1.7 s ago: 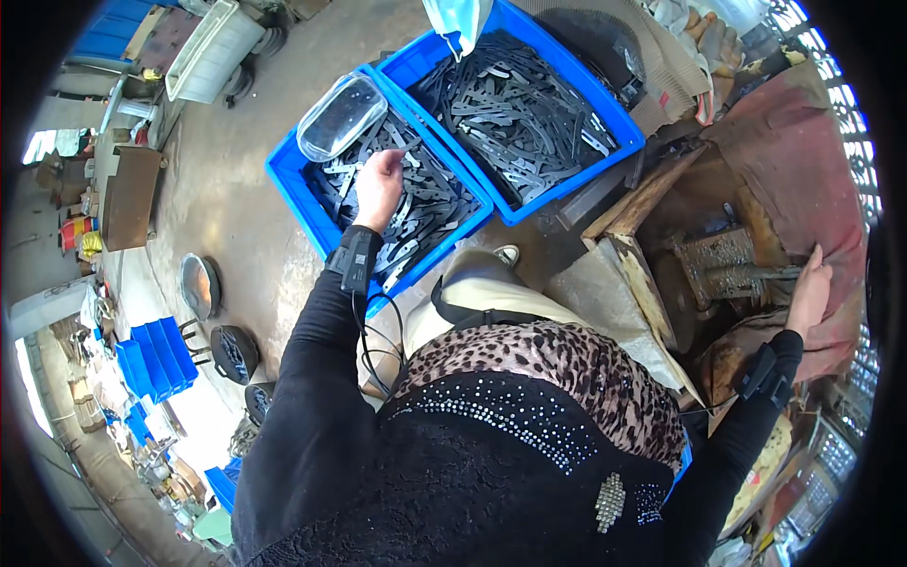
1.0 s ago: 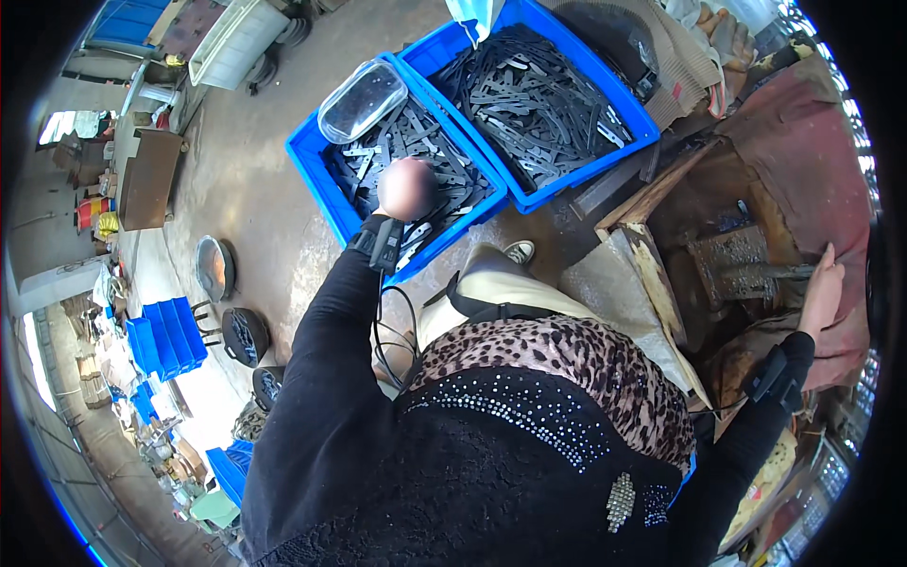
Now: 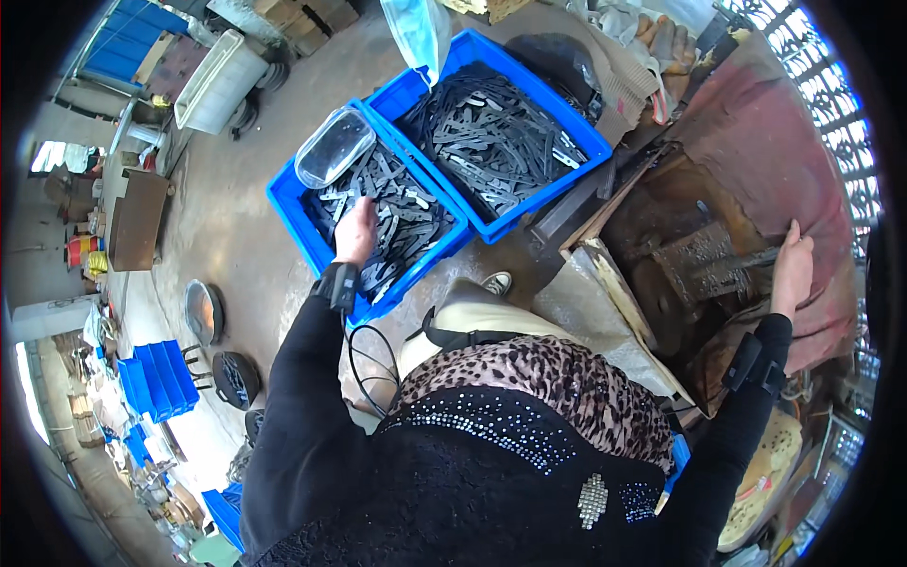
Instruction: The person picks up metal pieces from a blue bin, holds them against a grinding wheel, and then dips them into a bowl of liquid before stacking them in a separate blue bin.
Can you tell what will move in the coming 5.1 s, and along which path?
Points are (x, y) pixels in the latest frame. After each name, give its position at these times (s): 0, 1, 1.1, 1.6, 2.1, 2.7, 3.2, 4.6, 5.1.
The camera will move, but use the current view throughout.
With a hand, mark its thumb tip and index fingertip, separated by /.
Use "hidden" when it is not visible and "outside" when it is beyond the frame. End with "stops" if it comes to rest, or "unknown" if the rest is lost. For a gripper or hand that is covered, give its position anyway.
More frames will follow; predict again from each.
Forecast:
hinged metal grinding jig with lever handle: (716, 265) (682, 231) (675, 241) hidden hidden (688, 309) (670, 317) stops
flat dark metal strip: hidden (663, 222) (657, 216) (649, 215) (661, 216) (676, 218) (655, 230) (674, 272) (675, 277)
left hand: (374, 210)/(374, 204) (624, 228)/(645, 235) (623, 222)/(639, 230) (620, 218)/(631, 224) (621, 216)/(632, 218) (639, 222)/(668, 222) (636, 243)/(631, 236) (654, 246)/(674, 261) (651, 244)/(675, 268)
right hand: (792, 220)/(797, 243) (770, 200)/(773, 211) (771, 197)/(770, 204) (772, 194)/(770, 194) (773, 203)/(771, 205) (647, 357)/(661, 367) (609, 380)/(628, 377) (603, 389)/(626, 374) (605, 387)/(622, 378)

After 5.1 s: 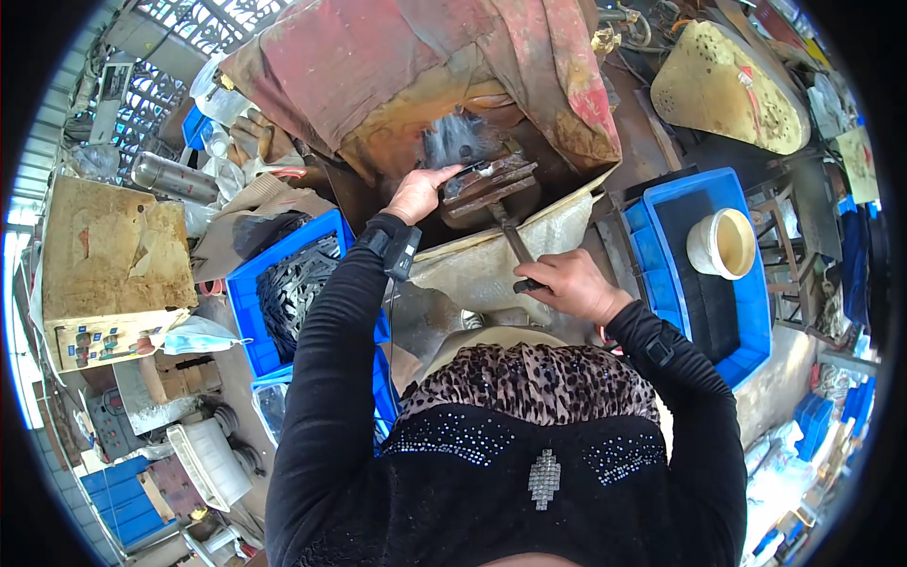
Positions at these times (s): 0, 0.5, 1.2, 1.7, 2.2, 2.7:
hinged metal grinding jig with lever handle: (493, 197) (490, 191) (457, 131) stops
flat dark metal strip: (471, 169) (465, 172) (426, 148) (397, 131) stops
small stack of dark metal strips: (529, 286) (530, 282) (434, 40) (447, 31) (522, 159) (512, 158)
left hand: (433, 188)/(461, 168) (424, 193)/(445, 171) (405, 227)/(405, 206) (365, 292)/(365, 271) (344, 305)/(342, 300) (332, 304)/(326, 305)
right hand: (530, 293)/(524, 274) (531, 285)/(521, 265) (418, 50)/(429, 44) (446, 48)/(453, 31) (531, 166)/(530, 157) (523, 174)/(525, 169)

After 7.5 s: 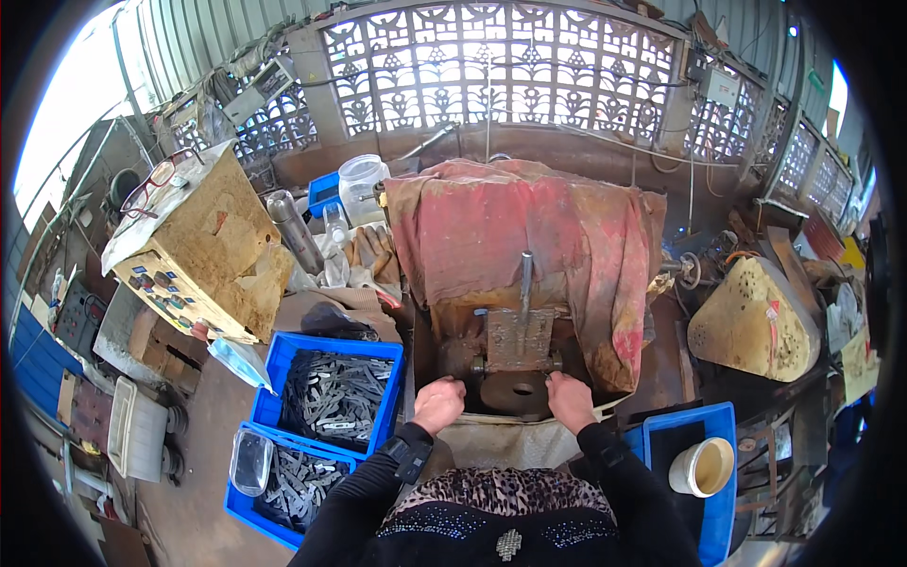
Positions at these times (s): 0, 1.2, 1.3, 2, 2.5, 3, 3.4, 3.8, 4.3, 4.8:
hinged metal grinding jig with lever handle: (520, 329) (520, 329) (520, 329) (520, 329) (520, 329) (520, 329) (520, 331) (520, 331) (524, 363) (529, 390)
flat dark metal strip: hidden hidden hidden hidden hidden hidden hidden hidden (477, 317) (497, 359)
small stack of dark metal strips: hidden hidden hidden hidden hidden (534, 251) (514, 238) (519, 240) (529, 391) (528, 458)
left hand: (459, 396)/(460, 398) (459, 396)/(461, 398) (459, 394)/(460, 396) (460, 394)/(461, 397) (459, 393)/(461, 396) (461, 397)/(460, 397) (464, 395)/(461, 401) (459, 389)/(462, 391) (465, 343)/(473, 338) (475, 374)/(469, 379)
right hand: (549, 384)/(555, 385) (549, 383)/(555, 384) (549, 383)/(555, 384) (549, 384)/(555, 384) (549, 384)/(555, 384) (528, 261)/(542, 241) (512, 246)/(526, 239) (515, 248)/(529, 250) (532, 391)/(539, 383) (524, 465)/(528, 460)

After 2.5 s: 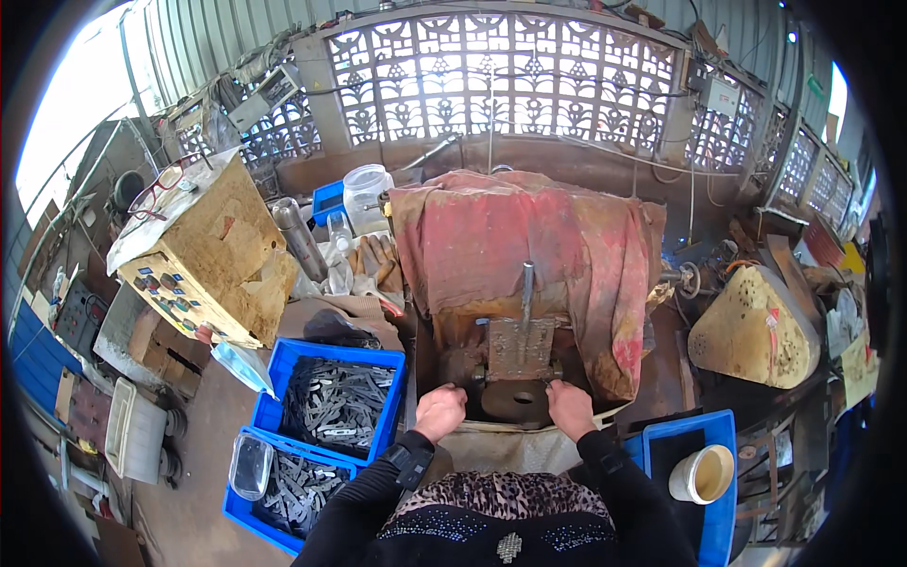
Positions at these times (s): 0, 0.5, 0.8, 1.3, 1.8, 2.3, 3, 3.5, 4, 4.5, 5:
hinged metal grinding jig with lever handle: (522, 339) (521, 338) (521, 340) (521, 340) (525, 371) (529, 398) (529, 397) (529, 399) (528, 395) (525, 344) (527, 338)
flat dark metal strip: (485, 322) (485, 322) (485, 322) (485, 322) (485, 322) (485, 322) (578, 381) hidden hidden hidden hidden
flat dark metal strip: hidden hidden hidden hidden (479, 326) (498, 369) (508, 369) (517, 370) (505, 372) (495, 346) (485, 320)
small stack of dark metal strips: hidden (535, 261) (515, 249) (520, 250) (529, 398) (528, 465) (579, 383) (534, 470) (529, 470) (551, 263) (554, 239)
left hand: (461, 401)/(462, 404) (463, 405)/(461, 405) (465, 403)/(462, 409) (460, 397)/(464, 399) (467, 352)/(475, 346) (476, 383)/(470, 387) (495, 398)/(516, 379) (484, 374)/(502, 369) (466, 372)/(484, 363) (311, 416)/(314, 408) (327, 427)/(333, 421)
right hand: (549, 393)/(555, 393) (530, 271)/(544, 251) (514, 256)/(527, 249) (517, 258)/(530, 260) (533, 399)/(540, 391) (524, 472)/(529, 467) (570, 395)/(562, 391) (524, 481)/(525, 461) (534, 474)/(528, 459) (538, 269)/(544, 262) (541, 253)/(551, 247)

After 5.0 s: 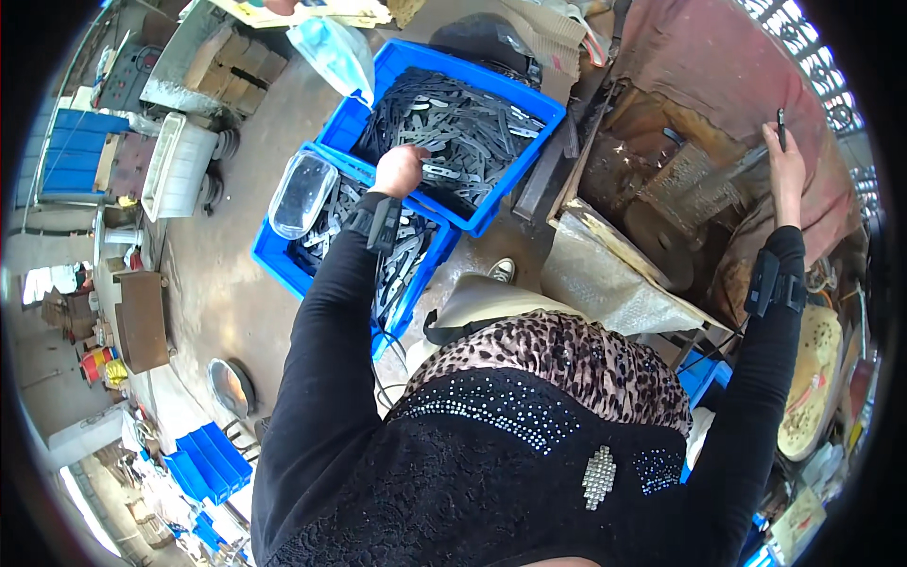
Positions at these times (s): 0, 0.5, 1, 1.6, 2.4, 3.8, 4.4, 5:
flat dark metal strip: hidden hidden (506, 98) (632, 168) hidden hidden hidden hidden
small stack of dark metal strips: (781, 129) (736, 227) (714, 244) (708, 246) (700, 242) (768, 120) stops
left hand: (418, 159)/(428, 155) (414, 155)/(415, 153) (485, 119)/(496, 99) (604, 178)/(620, 180) (602, 180)/(614, 183) (613, 194)/(617, 197) (609, 198)/(613, 199) (597, 194)/(611, 195)
right hand: (765, 128)/(770, 129) (727, 242)/(720, 220) (705, 259)/(703, 240) (697, 259)/(698, 255) (691, 250)/(691, 256) (761, 123)/(766, 123) stops

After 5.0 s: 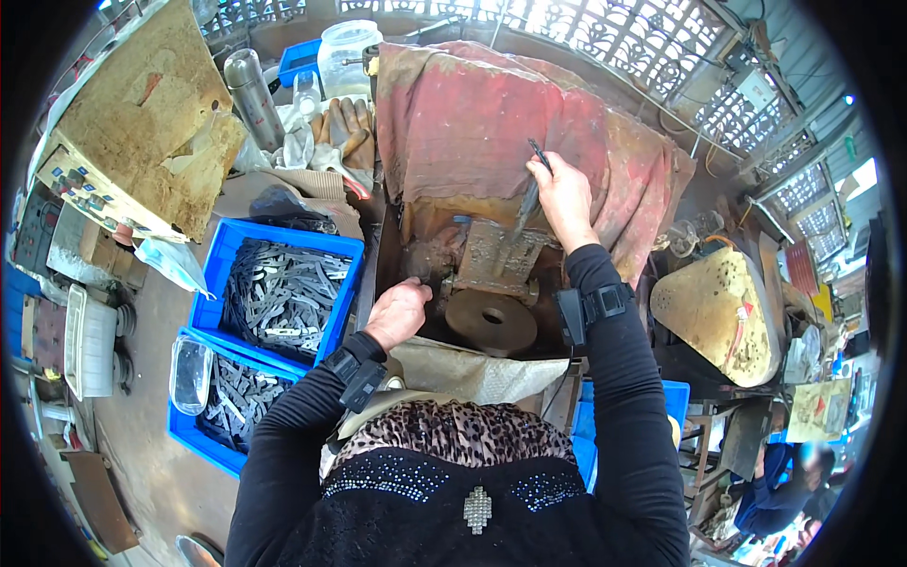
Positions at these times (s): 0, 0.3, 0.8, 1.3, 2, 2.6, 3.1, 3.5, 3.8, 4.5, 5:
hinged metal grinding jig with lever handle: (503, 252) (504, 253) (503, 254) (505, 251) (506, 293) (501, 317) (501, 317) (501, 319) (502, 320) (502, 316) (504, 305)
flat dark metal strip: (463, 218) (463, 218) (463, 218) (463, 218) (463, 218) (463, 218) (540, 299) hidden hidden hidden hidden
flat dark metal strip: hidden hidden hidden hidden (464, 240) (475, 269) (476, 261) (477, 255) (487, 286) (486, 286) (486, 276)
small stack of dark metal strips: (540, 156) (539, 156) (541, 153) (549, 149) (524, 350) (524, 393) (540, 303) (520, 383) (504, 411) (498, 415) (515, 392)
left hand: (413, 305)/(427, 300) (414, 308)/(426, 301) (421, 305)/(427, 303) (429, 305)/(431, 304) (443, 262)/(453, 258) (447, 284)/(438, 286) (495, 327)/(491, 322) (440, 274)/(465, 254) (455, 284)/(479, 279) (455, 282)/(479, 280) (450, 273)/(478, 268)
right hand: (532, 165)/(539, 160) (533, 165)/(540, 161) (534, 162)/(540, 161) (538, 160)/(543, 159) (521, 358)/(527, 345) (510, 402)/(511, 390) (535, 301)/(530, 297) (511, 387)/(516, 369) (492, 422)/(494, 401) (508, 420)/(502, 401) (516, 387)/(513, 371)

